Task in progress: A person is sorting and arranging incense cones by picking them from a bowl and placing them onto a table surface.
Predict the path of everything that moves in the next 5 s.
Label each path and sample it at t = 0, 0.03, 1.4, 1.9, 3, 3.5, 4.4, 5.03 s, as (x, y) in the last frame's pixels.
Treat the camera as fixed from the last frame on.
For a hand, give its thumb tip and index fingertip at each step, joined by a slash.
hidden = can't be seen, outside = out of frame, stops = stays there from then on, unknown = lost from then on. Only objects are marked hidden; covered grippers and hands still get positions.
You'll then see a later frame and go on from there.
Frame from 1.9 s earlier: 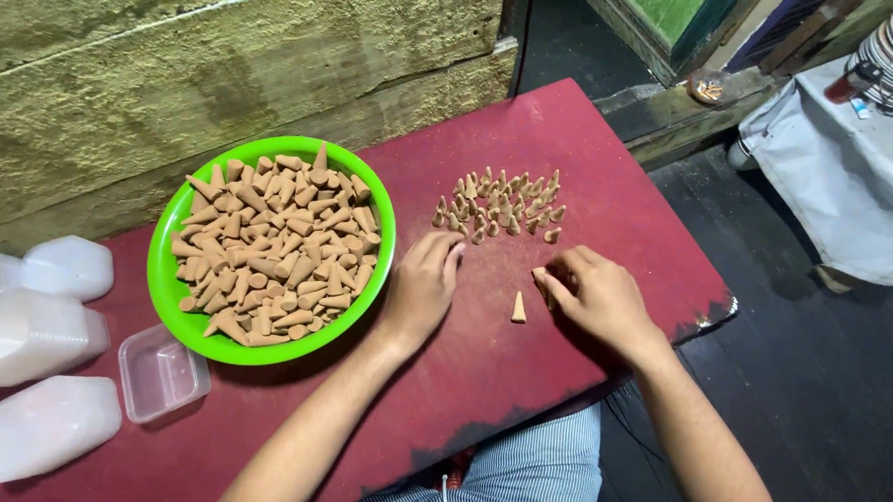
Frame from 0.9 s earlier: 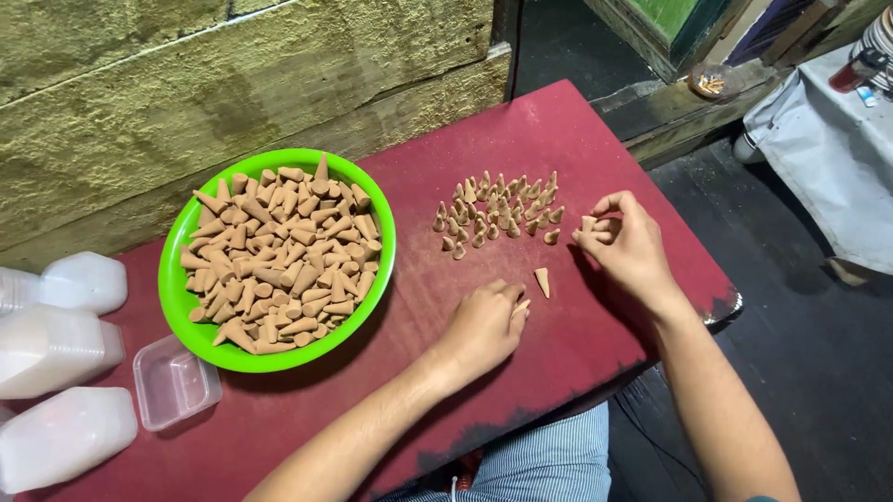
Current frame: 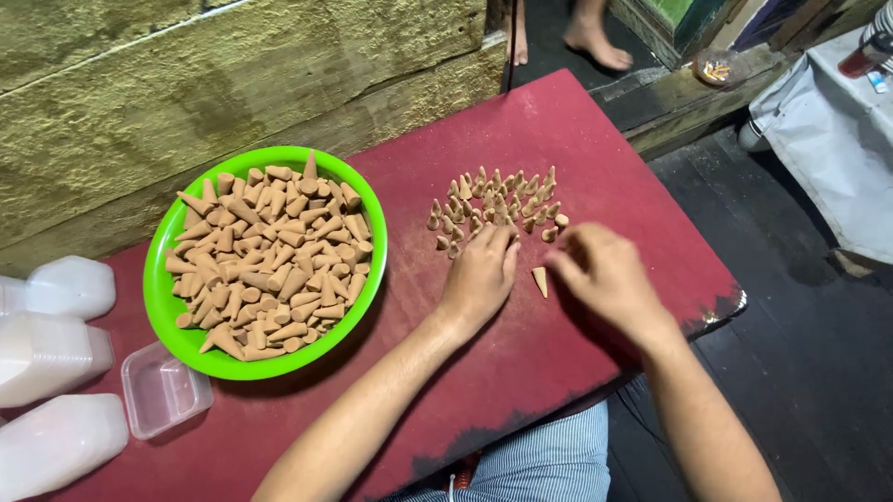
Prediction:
left hand: (516, 251)/(518, 241) (515, 252)/(518, 240) (260, 392)/(267, 398) (279, 378)/(282, 395) (278, 378)/(271, 402) (265, 381)/(263, 409) stops
right hand: (553, 261)/(557, 243) (547, 266)/(552, 251) (398, 295)/(393, 251) (344, 254)/(344, 229) (259, 357)/(221, 296) (269, 315)/(233, 291) (270, 249)/(230, 227) (262, 253)/(204, 211)

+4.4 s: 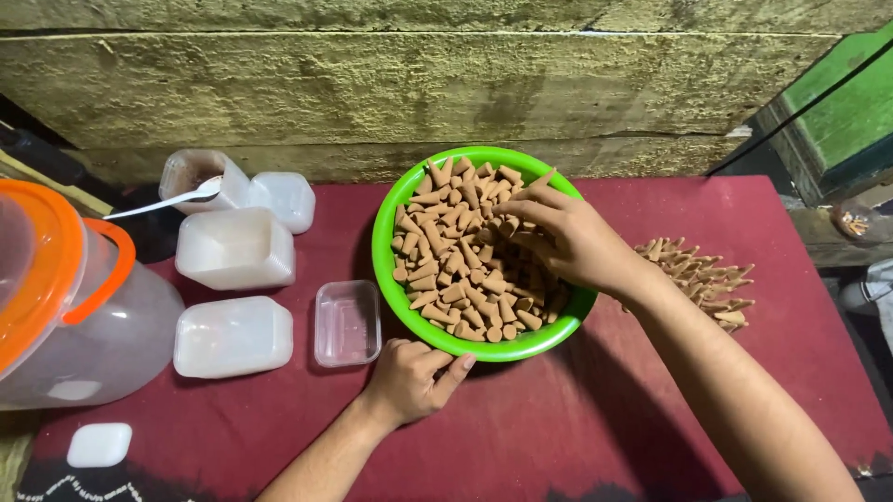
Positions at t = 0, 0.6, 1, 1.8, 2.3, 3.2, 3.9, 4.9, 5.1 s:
left hand: (469, 357)/(446, 377) (469, 359)/(444, 379) (471, 358)/(445, 381) (473, 361)/(444, 385) (472, 361)/(458, 372) (474, 359)/(451, 377) (469, 360)/(452, 375) (511, 296)/(514, 275) (496, 275)/(496, 257)
right hand: (516, 239)/(496, 208) (518, 242)/(507, 189) (555, 244)/(558, 222) (547, 242)/(550, 221) (524, 264)/(524, 220) (494, 267)/(453, 235) (476, 261)/(478, 243) (574, 300)/(582, 289) (577, 306)/(585, 296)

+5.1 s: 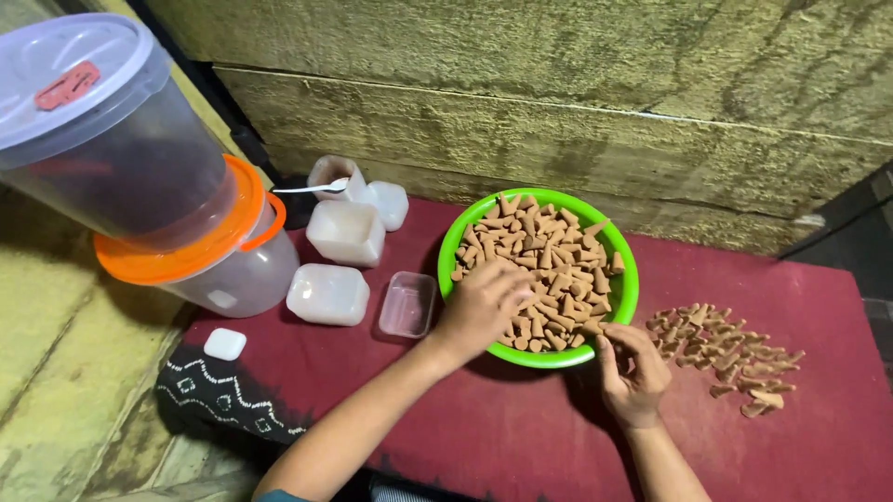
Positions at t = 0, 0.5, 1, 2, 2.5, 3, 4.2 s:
left hand: (531, 291)/(535, 278) (484, 245)/(499, 231) (548, 263)/(546, 245) (573, 360)/(599, 309) (542, 307)/(555, 281) (575, 347)/(592, 327) (558, 290)/(560, 284)
right hand: (600, 339)/(609, 332) (600, 340)/(608, 329) (602, 339)/(610, 327) (615, 332)/(612, 322) stops

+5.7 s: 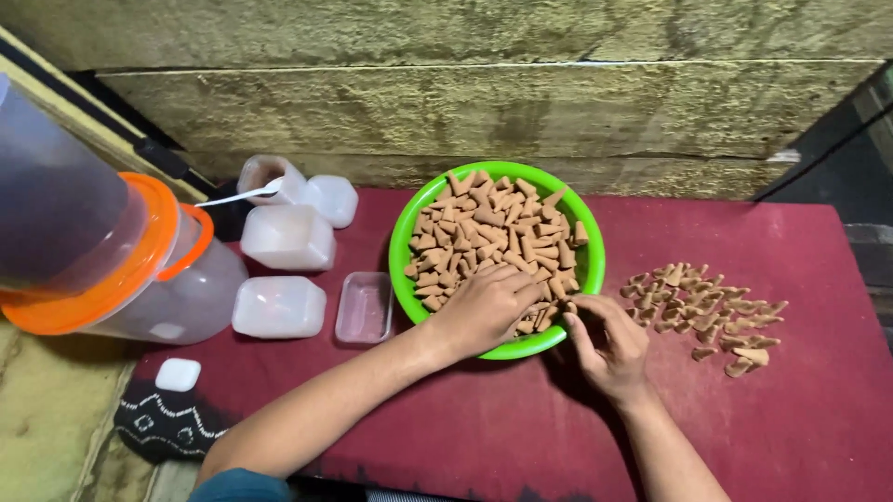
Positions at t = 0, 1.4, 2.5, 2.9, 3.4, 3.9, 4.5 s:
tan incense cone: (754, 356) (754, 356) (754, 356) (754, 356) (754, 356) (755, 351) (796, 366)
stubby tan incense cone: hidden hidden (547, 337) (568, 395) (732, 433) stops
left hand: (535, 308)/(536, 298) (478, 236)/(487, 232) (558, 346)/(554, 336) (577, 405)/(574, 390) (482, 392)/(483, 382) (428, 385)/(425, 374) (647, 387)/(647, 338)
right hand: (566, 313)/(571, 301) (570, 309)/(572, 297) (584, 327)/(583, 312) (593, 399)/(582, 390) (732, 440)/(749, 427) (764, 365)/(770, 350) (792, 367)/(792, 362)

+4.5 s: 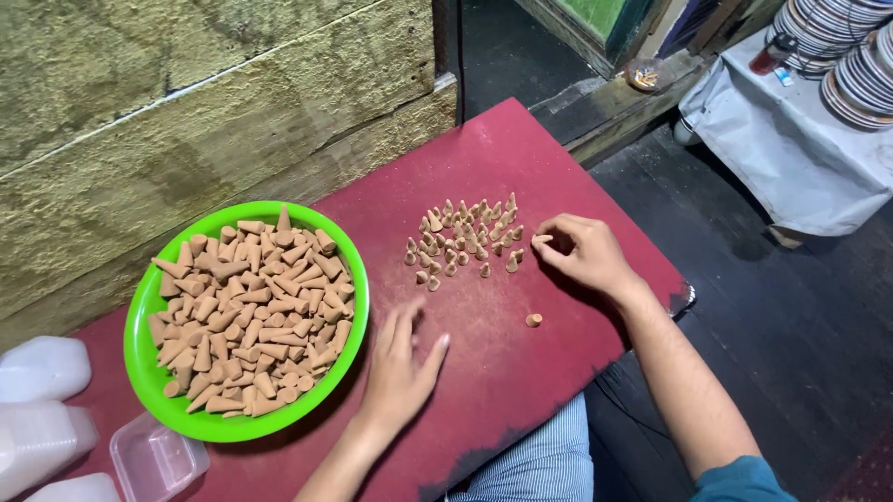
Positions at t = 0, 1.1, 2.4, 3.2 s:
left hand: (447, 337)/(428, 295) (483, 287)/(419, 200) (437, 294)/(410, 260) (444, 285)/(440, 282)
right hand: (536, 244)/(536, 239) (509, 283)/(504, 183) (516, 214)/(515, 200) (519, 213)/(506, 192)

